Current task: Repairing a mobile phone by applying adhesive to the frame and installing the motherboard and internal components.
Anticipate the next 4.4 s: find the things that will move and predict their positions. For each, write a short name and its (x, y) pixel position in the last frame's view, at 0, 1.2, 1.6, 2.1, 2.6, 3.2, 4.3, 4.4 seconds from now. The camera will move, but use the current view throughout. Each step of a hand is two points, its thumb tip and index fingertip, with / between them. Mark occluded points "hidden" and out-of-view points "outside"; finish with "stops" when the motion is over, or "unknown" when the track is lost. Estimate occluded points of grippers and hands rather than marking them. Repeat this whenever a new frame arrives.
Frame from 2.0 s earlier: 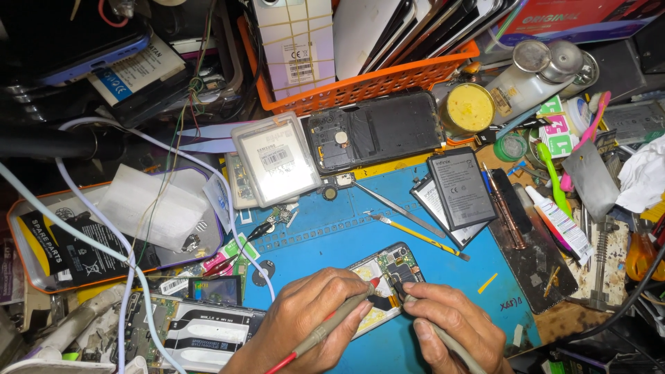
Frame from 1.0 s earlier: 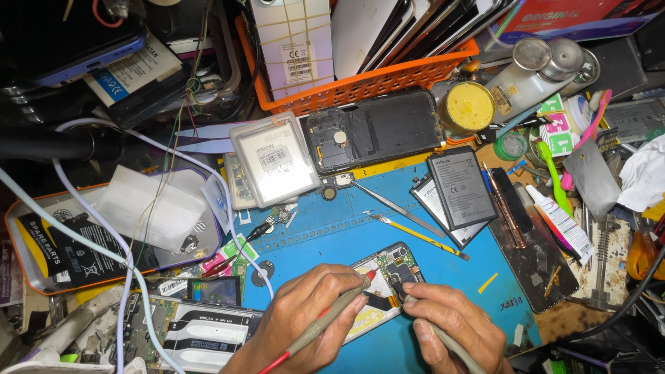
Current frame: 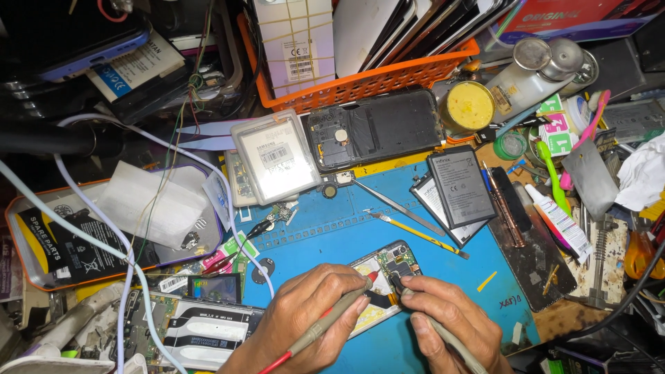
opened smartphone with exposed motherboard: (372, 292) (372, 292) (364, 318) (396, 303) (434, 221) (433, 223) (428, 237) (428, 237)
multimeter probe with red lead: (332, 313) (265, 239) (307, 240) (364, 240) (355, 170) (368, 184) (365, 178) (366, 178)
multimeter probe with black lead: (447, 335) (408, 332) (444, 296) stops
left hand: (363, 298)/(363, 286) (293, 241)/(309, 221) (297, 241)/(345, 238) (381, 264)/(396, 228) (408, 191)/(410, 170) (418, 196)/(426, 173) (415, 193)/(430, 181) (414, 193)/(426, 183)
right hand: (421, 315)/(404, 298) (440, 311)/(425, 293) (406, 326)/(387, 250) (441, 297)/(421, 259) (462, 192)/(458, 144) (456, 209)/(455, 165) (471, 220)/(457, 166) (470, 218)/(456, 167)

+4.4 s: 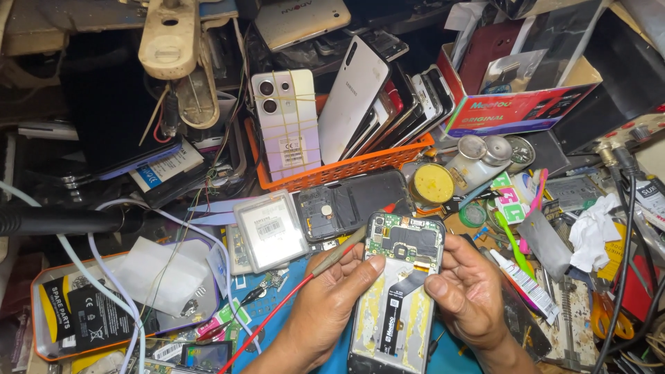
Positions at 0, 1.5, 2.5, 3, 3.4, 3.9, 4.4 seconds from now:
left hand: (384, 260)/(395, 251) (373, 251)/(384, 256) (373, 251)/(376, 265) (372, 251)/(377, 263) (370, 250)/(375, 262) (372, 251)/(373, 267) (374, 258)/(371, 265)
right hand: (433, 280)/(420, 236) (427, 265)/(416, 231) (433, 262)/(413, 231) (434, 261)/(411, 232) (433, 262)/(412, 232) (431, 264)/(414, 233) (433, 257)/(416, 239)

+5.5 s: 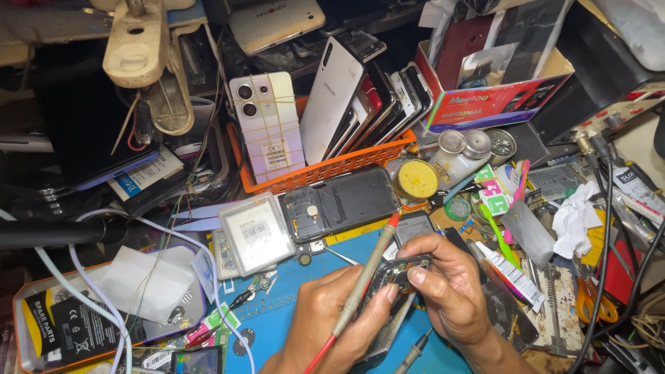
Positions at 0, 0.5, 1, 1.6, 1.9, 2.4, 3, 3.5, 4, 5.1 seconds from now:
opened smartphone with exposed motherboard: (387, 306) (405, 297) (405, 297) (381, 311) (378, 309) (371, 314) (372, 313) (390, 258) (397, 253) (376, 309)
multimeter probe with red lead: (366, 275) (383, 291) (381, 288) (357, 262) (335, 247) (297, 277) (297, 277) (314, 263) (317, 300) hidden
left hand: (393, 290)/(382, 298) (403, 303)/(395, 304) (402, 302)/(396, 304) (386, 281)/(371, 293) (332, 242)/(363, 264) (376, 275)/(390, 272) (381, 279)/(390, 268) (320, 279)/(293, 271) (315, 304)/(304, 298) (373, 286)/(351, 296)
right hand: (416, 273)/(404, 258) (429, 282)/(415, 271) (428, 279)/(415, 272) (407, 267)/(396, 253) (400, 262)/(393, 240) (397, 267)/(391, 244) (395, 263)/(386, 248) (443, 214)/(439, 200) (454, 212)/(450, 197) (391, 264)/(392, 243)

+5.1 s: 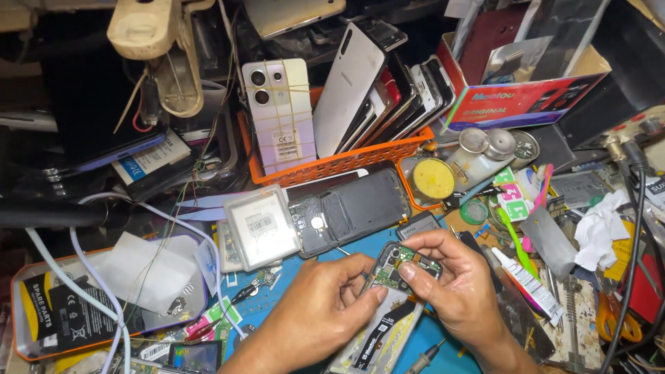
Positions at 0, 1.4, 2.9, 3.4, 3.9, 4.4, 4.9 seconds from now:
opened smartphone with exposed motherboard: (387, 317) (333, 322) (324, 315) (334, 319) (335, 312) (323, 304) (318, 307)
multimeter probe with black lead: (424, 359) outside outside stops
metal tweezers: (344, 251) (344, 251) (383, 261) (505, 208) (471, 259) (415, 260) (404, 264)
left hand: (385, 292)/(361, 302) (325, 287)/(316, 298) (311, 286)/(318, 284) (322, 290)/(320, 296) (320, 288)/(318, 290) (307, 280)/(297, 291) (304, 281)/(307, 280)
right hand: (404, 270)/(406, 247) outside/(400, 369) (393, 273)/(388, 268) (510, 251)/(515, 219) (487, 257)/(462, 256) (424, 257)/(409, 248) (431, 304)/(391, 274)

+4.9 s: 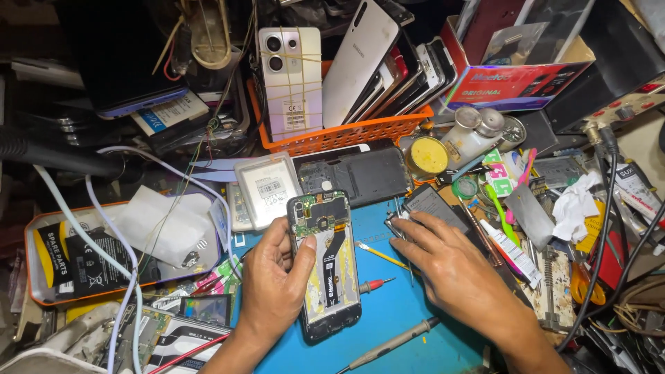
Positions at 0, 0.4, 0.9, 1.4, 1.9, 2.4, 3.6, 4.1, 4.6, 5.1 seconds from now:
opened smartphone with exposed motherboard: (325, 265) (326, 269) (338, 275) (346, 279) (344, 280) (343, 281) (349, 269) stops
yellow-handled craft knife: (387, 258) (385, 259) (470, 244) (418, 259) (408, 249) (409, 242) (402, 279) (405, 280) (405, 277) (412, 276)
left hand: (312, 240)/(314, 240) (315, 243)/(319, 236) (327, 249)/(323, 258) (335, 254)/(318, 266) (334, 254)/(337, 256) (335, 255)/(330, 264) (333, 255)/(328, 253) (334, 255)/(337, 232) stops
right hand: (425, 269)/(390, 240) (385, 258)/(395, 257) (464, 225)/(452, 196) (393, 260)/(389, 251) (388, 254)/(379, 249) (391, 251)/(380, 245) (368, 268)/(370, 259) (368, 267)/(370, 260) (370, 266)/(371, 260) (377, 267)/(380, 260)

